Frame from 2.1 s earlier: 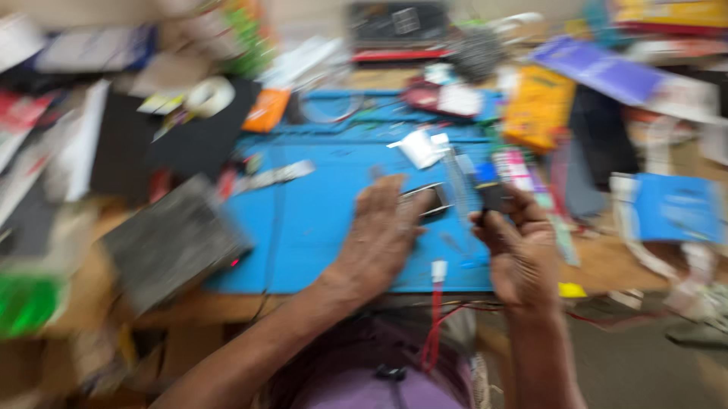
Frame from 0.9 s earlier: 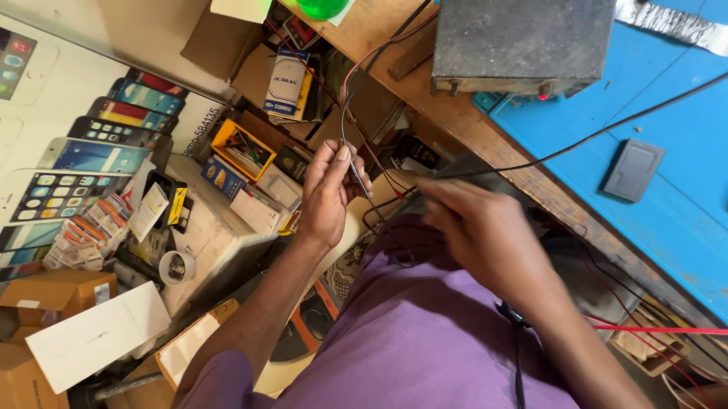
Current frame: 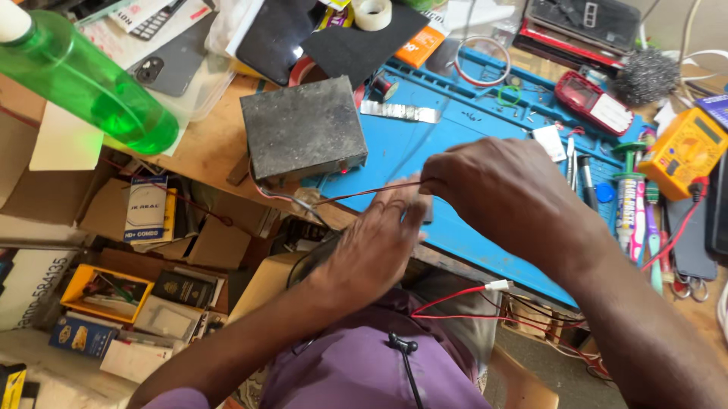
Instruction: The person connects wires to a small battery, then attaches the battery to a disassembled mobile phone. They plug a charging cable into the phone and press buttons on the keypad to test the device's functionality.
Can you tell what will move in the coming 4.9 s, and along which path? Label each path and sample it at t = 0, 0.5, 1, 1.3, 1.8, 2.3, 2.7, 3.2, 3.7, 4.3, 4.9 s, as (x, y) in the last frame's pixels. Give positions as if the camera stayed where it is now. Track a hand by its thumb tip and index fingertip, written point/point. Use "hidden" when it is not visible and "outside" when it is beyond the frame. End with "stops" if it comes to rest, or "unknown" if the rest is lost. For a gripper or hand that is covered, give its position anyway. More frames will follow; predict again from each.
small black phone battery: (425, 212) (359, 222) (269, 187) (242, 199) (368, 198) (365, 187) (369, 186) (367, 186) (369, 186) (371, 193) (368, 196)
dark grey power supply box: (304, 131) (304, 131) (292, 119) (283, 93) stops
thin red and black test leads: (358, 194) (351, 191) (325, 175) (310, 202) (332, 165) (336, 155) (342, 154) (340, 150) (322, 168) (319, 162) (326, 164)
left hand: (420, 230)/(424, 200) (345, 236)/(341, 218) (254, 187)/(236, 142) (231, 205)/(221, 190) (380, 205)/(376, 187) (384, 192)/(370, 174) (387, 194)/(356, 188) (373, 185)/(361, 173) (372, 184)/(364, 173) (366, 175)/(368, 182) (365, 172)/(366, 181)
right hand: (443, 188)/(439, 189) (401, 197)/(387, 187) (356, 182)/(344, 170) (366, 186)/(354, 175) (387, 176)/(380, 165) (389, 166)/(383, 154) (391, 163)/(386, 152) (390, 163)/(384, 146) (380, 171)/(377, 162) (364, 156)/(359, 149) (380, 177)/(374, 168)

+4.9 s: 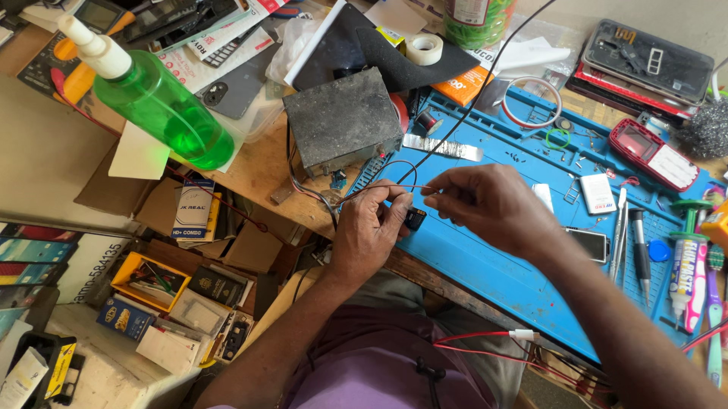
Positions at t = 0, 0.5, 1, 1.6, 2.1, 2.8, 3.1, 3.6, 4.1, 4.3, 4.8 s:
small black phone battery: (411, 219) (412, 212) (419, 206) (420, 207) (422, 207) (422, 206) (422, 207) (423, 207) (419, 206) (421, 203) (420, 197)
left hand: (411, 196)/(410, 205) (411, 209)/(406, 202) (416, 211)/(413, 197) (416, 211)/(418, 195) (412, 217)/(425, 202) (412, 213)/(424, 203) (411, 214)/(423, 203) (413, 217)/(422, 207) (409, 214)/(420, 201) (409, 213)/(422, 200) (408, 205)/(417, 195)
right hand: (426, 203)/(420, 193) (424, 177)/(425, 188) (431, 180)/(425, 190) (428, 183)/(421, 190) (437, 190)/(433, 182) (437, 191)/(441, 185) (438, 192)/(441, 182) (441, 199)/(436, 176) (437, 199)/(433, 181) (437, 196)/(435, 175) (435, 190)/(434, 170)

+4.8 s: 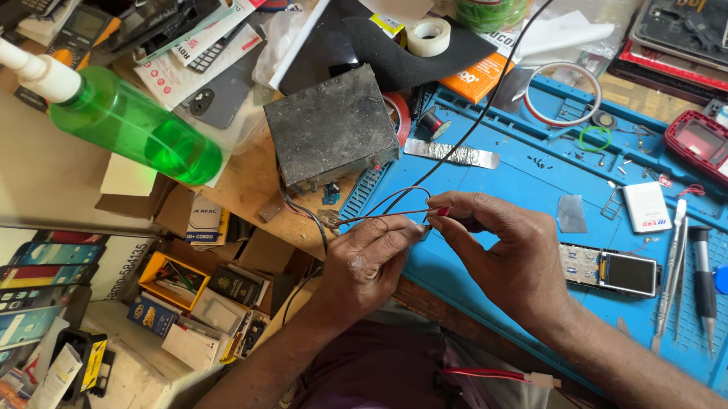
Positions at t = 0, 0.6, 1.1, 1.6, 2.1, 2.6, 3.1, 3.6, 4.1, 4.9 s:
right hand: (439, 225)/(437, 203) (441, 223)/(444, 205) (439, 225)/(442, 208) (440, 222)/(443, 206) (438, 225)/(440, 206) (439, 226)/(439, 207) (444, 225)/(442, 207) (440, 228)/(437, 206) (433, 234)/(434, 218) (437, 230)/(438, 215)

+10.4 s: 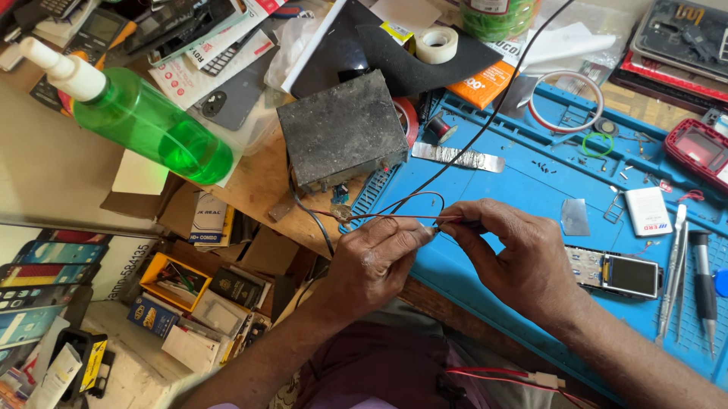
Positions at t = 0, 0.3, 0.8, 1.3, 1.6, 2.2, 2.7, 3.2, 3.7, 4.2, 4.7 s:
small black phone battery: (432, 233) (431, 232) (430, 230) (432, 233) (431, 233) (430, 232) (419, 265) (226, 297) (281, 316) (465, 296) (610, 198)
thin red and black test leads: (392, 215) (393, 213) (393, 207) (398, 211) (398, 212) (397, 210) (394, 207) (335, 275) hidden hidden hidden
left hand: (419, 241)/(430, 233) (419, 242)/(428, 234) (418, 240)/(427, 233) (420, 245)/(429, 235) (421, 244)/(430, 234) (420, 243)/(429, 233) (409, 273)/(416, 261) (195, 295)/(195, 252) (252, 311)/(254, 281) (455, 289)/(445, 277) unknown
right hand: (450, 232)/(451, 214) (453, 231)/(454, 213) (451, 227)/(452, 211) (453, 230)/(453, 213) (451, 230)/(451, 213) (451, 228)/(450, 211) (444, 237)/(447, 222) (691, 56)/(702, 37) outside (464, 312)/(460, 281) (602, 205)/(619, 180)

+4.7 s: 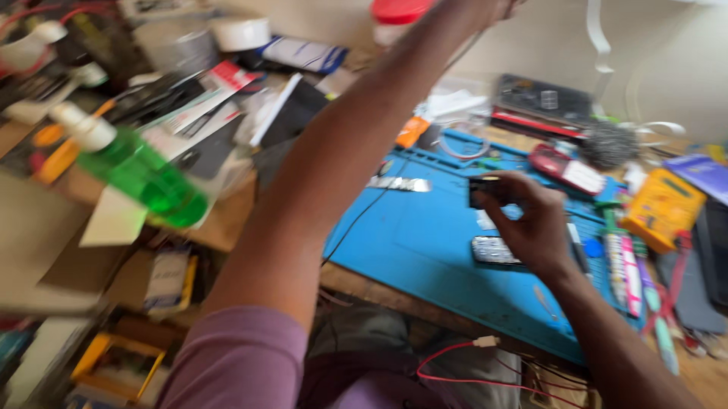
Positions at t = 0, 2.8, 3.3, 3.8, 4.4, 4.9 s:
small black phone battery: (485, 192) hidden hidden hidden (701, 288) (724, 262)
disassembled keypad phone: (504, 252) (504, 252) (504, 252) (504, 252) (569, 263) (552, 176)

